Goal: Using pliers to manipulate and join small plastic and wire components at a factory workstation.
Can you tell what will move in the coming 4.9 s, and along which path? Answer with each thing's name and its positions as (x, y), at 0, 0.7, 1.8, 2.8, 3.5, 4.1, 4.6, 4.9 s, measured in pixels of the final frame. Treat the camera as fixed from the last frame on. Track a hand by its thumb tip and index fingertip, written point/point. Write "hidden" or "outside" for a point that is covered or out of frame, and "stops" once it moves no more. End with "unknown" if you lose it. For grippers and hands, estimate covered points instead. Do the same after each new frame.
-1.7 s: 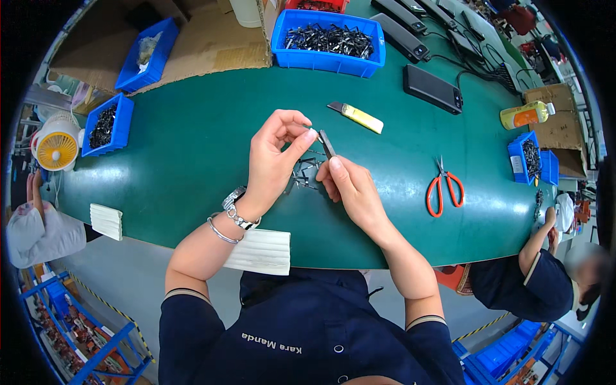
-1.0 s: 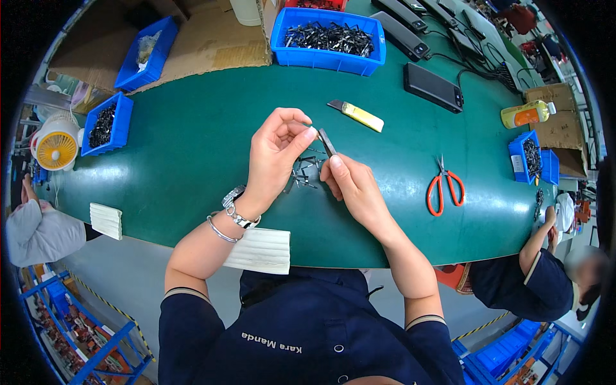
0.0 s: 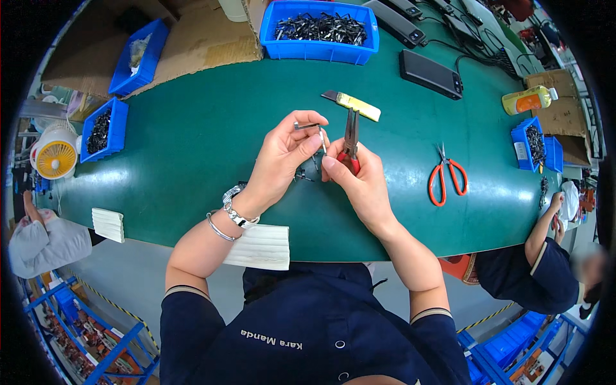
red-handled flat-nose pliers: (350, 147) (353, 147) (356, 124) (307, 133) (300, 142) (305, 144) (312, 150) (312, 150)
small bent black metal strip: (319, 128) (320, 125) (322, 134) (287, 119) (282, 116) (287, 117) (289, 126) (290, 125)
left hand: (320, 136)/(324, 121) (319, 130)/(323, 106) (312, 137)/(307, 132) (282, 120)/(282, 115) (276, 114)/(275, 113) (287, 118)/(284, 117) (293, 126)/(279, 136) (294, 127)/(279, 136)
right hand: (323, 160)/(329, 161) (327, 157)/(333, 156) (346, 124)/(344, 125) (309, 138)/(298, 156) (303, 144)/(300, 167) (305, 148)/(306, 166) (309, 154)/(316, 162) (310, 156)/(319, 161)

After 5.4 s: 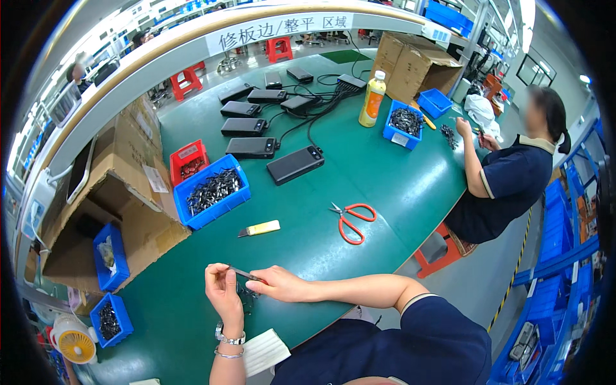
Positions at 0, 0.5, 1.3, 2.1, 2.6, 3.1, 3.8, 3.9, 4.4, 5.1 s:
red-handled flat-nose pliers: (252, 277) (251, 278) (253, 282) (253, 275) (249, 281) (252, 281) (252, 279) (252, 278) (251, 278) (252, 264)
small bent black metal strip: (229, 267) (229, 265) (230, 267) (232, 259) (229, 266) (232, 263) (233, 259) (233, 260) (233, 260) (239, 246)
left hand: (231, 269)/(227, 269) (231, 270)/(222, 262) (230, 271)/(234, 273) (242, 268)/(242, 268) (239, 271)/(242, 279) (241, 265)/(246, 280) (244, 271)/(246, 280) (244, 270)/(246, 280) (239, 270)/(243, 279) (260, 285)/(260, 293)

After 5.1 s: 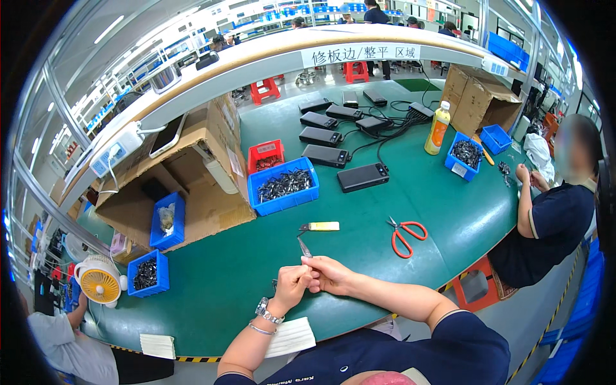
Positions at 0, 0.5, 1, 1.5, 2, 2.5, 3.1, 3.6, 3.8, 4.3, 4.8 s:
red-handled flat-nose pliers: (307, 253) (306, 253) (307, 252) (307, 255) (304, 264) (300, 273) (300, 277) (301, 280) (301, 282) (303, 280) (305, 276)
small bent black metal strip: (299, 235) (298, 234) (300, 233) (297, 238) (289, 248) (288, 252) (285, 259) (285, 261) (286, 262) (289, 260) (292, 256)
left hand: (310, 271)/(307, 281) (319, 275)/(312, 281) (317, 270)/(319, 272) (297, 252)/(295, 257) (288, 249)/(293, 260) (284, 253)/(287, 269) (285, 265)/(290, 277) (294, 261)/(291, 280) (295, 268)/(292, 281) (301, 269)/(297, 279) (303, 266)/(295, 276)

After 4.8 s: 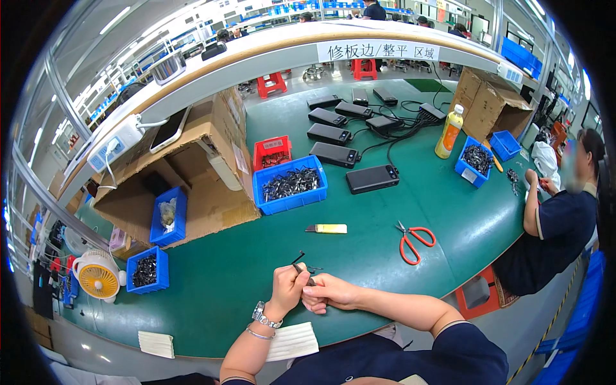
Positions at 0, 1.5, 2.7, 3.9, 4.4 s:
red-handled flat-nose pliers: (310, 281) (311, 279) (333, 238) (329, 239) (335, 238)
small bent black metal strip: (296, 260) (301, 258) (334, 215) (328, 217) (334, 215)
left hand: (308, 270)/(299, 281) (310, 270)/(302, 278) outside (344, 343)/(504, 291) (390, 280)/(443, 235)
right hand: (303, 286)/(322, 297) (301, 287)/(318, 296) (327, 236)/(334, 251) (326, 238)/(329, 251) (320, 242)/(329, 255)

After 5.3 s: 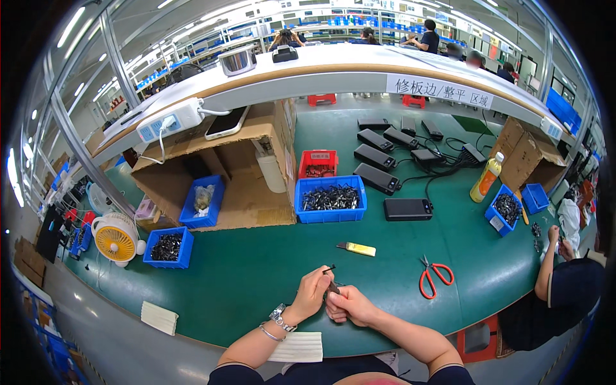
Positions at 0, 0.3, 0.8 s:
left hand: (328, 275)/(327, 280) (326, 272)/(326, 269) (320, 267)/(320, 267)

